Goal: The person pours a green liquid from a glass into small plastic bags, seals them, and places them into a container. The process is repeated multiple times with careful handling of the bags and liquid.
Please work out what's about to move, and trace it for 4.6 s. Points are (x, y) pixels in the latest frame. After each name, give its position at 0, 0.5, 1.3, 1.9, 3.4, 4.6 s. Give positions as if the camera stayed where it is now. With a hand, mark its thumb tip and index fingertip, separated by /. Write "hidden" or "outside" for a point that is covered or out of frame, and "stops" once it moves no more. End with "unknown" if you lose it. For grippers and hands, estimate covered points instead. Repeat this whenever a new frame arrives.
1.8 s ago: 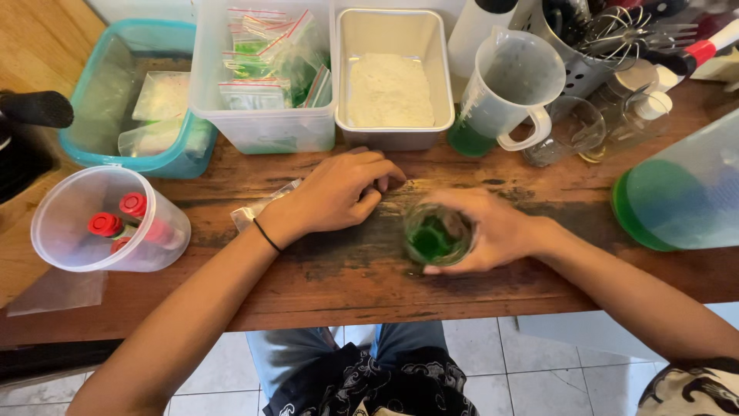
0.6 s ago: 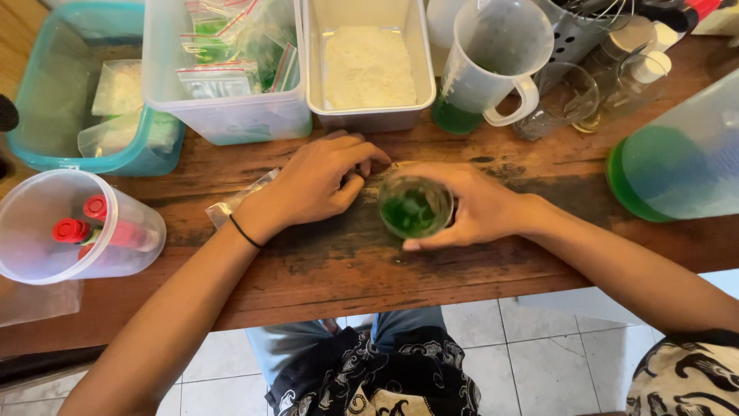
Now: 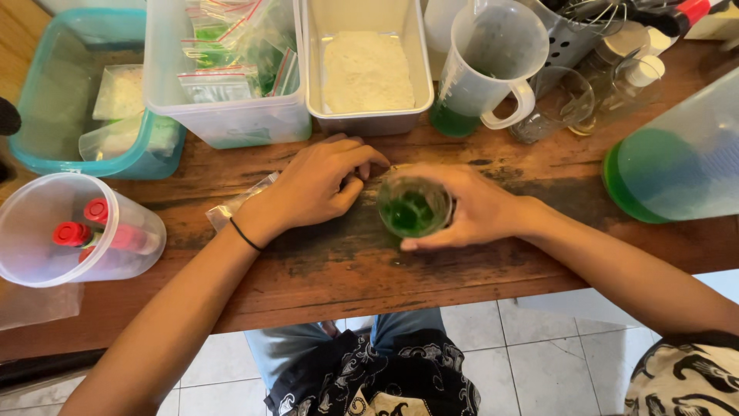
clear drinking glass: (413, 207) (436, 192) (425, 201) (426, 201) (430, 207) (426, 199)
right hand: (409, 250)/(388, 187) (418, 235)/(410, 169) (408, 235)/(400, 176) (413, 238)/(401, 176) (417, 247)/(403, 186) (413, 234)/(404, 175)

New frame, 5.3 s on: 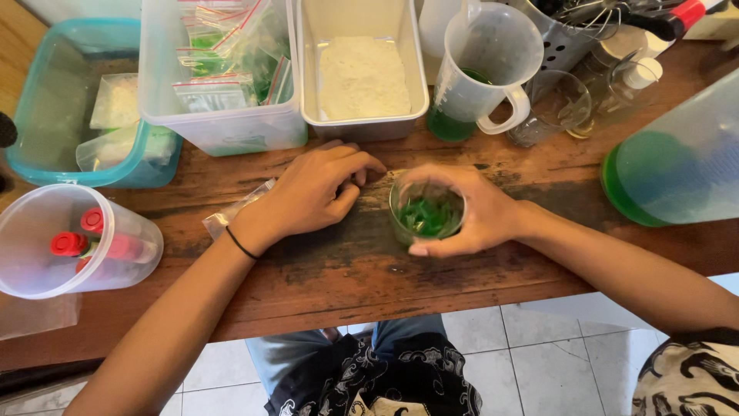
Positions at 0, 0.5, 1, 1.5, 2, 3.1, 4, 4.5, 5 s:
clear drinking glass: (427, 210) (426, 208) (425, 206) (421, 219) (419, 221) (421, 177) (427, 162) stops
small clear zip bag: (236, 210) (236, 210) (236, 210) (236, 210) (236, 210) (262, 223) (288, 258) (264, 255) (284, 239)
left hand: (350, 184)/(378, 175) (350, 183)/(378, 176) (351, 183)/(379, 175) (350, 184)/(379, 174) (353, 186)/(380, 174) (271, 225)/(247, 191) (307, 245)/(317, 243) (308, 265)/(310, 204) (322, 249)/(321, 233)
right hand: (417, 251)/(397, 188) (413, 247)/(400, 185) (413, 242)/(397, 185) (408, 256)/(397, 200) (406, 259)/(395, 202) (414, 228)/(421, 135) (391, 235)/(358, 254) (327, 229)/(324, 233) (332, 220)/(328, 223)

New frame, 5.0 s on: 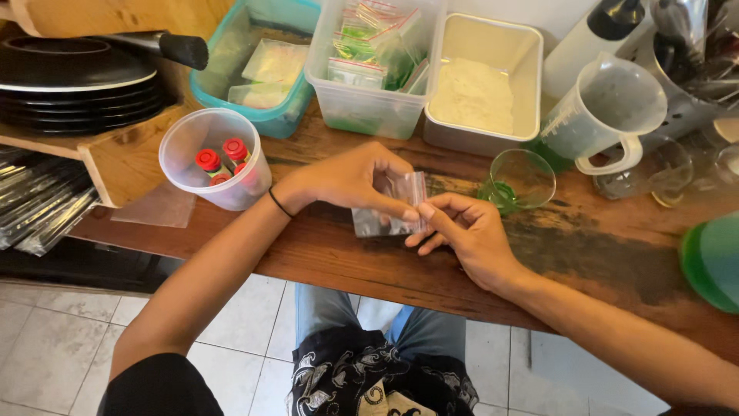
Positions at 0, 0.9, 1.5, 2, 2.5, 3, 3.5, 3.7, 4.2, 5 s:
small clear zip bag: (389, 207) (394, 210) (396, 225) (398, 223) (394, 224) (402, 205) (413, 200) (411, 201) (409, 197) (413, 205)
left hand: (415, 226)/(416, 213) (421, 203)/(404, 207) (429, 231)/(412, 229) (427, 198)/(425, 190) (430, 200)/(431, 193) (428, 180)/(436, 171) (419, 249)/(457, 164) (415, 234)/(446, 175) (417, 233)/(441, 171) (425, 228)/(455, 186)
right hand: (422, 208)/(415, 210) (435, 202)/(422, 210) (427, 208)/(419, 206) (431, 207)/(424, 207) (428, 209)/(419, 201) (417, 223)/(416, 216) (420, 216)/(423, 214) (420, 217)/(424, 214) (421, 212)/(422, 209) (431, 200)/(430, 212)

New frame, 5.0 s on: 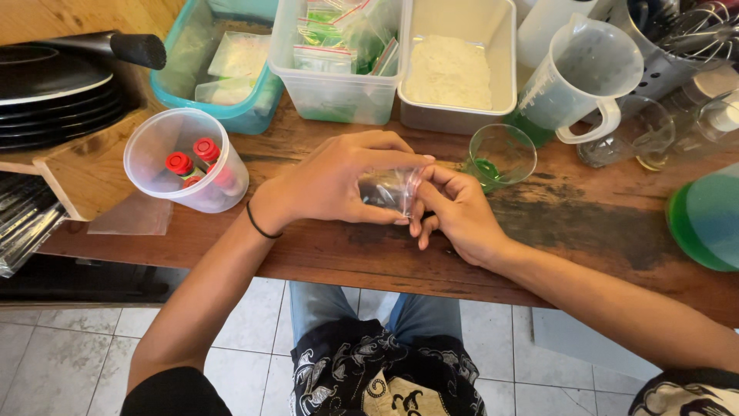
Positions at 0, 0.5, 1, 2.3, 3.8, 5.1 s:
clear drinking glass: (498, 159) (498, 159) (498, 159) (503, 88) (471, 135) (469, 134)
small clear zip bag: (389, 191) (387, 184) (385, 172) (427, 164) (413, 165) (413, 168)
left hand: (405, 213)/(431, 166) (408, 211)/(420, 163) (404, 199)/(412, 151) (451, 180)/(436, 140) (441, 185)/(431, 140) (441, 185)/(428, 140)
right hand: (411, 183)/(412, 196) (414, 179)/(403, 190) (428, 179)/(399, 201) (466, 129)/(501, 68) (456, 149)/(484, 93) (459, 151)/(483, 94)

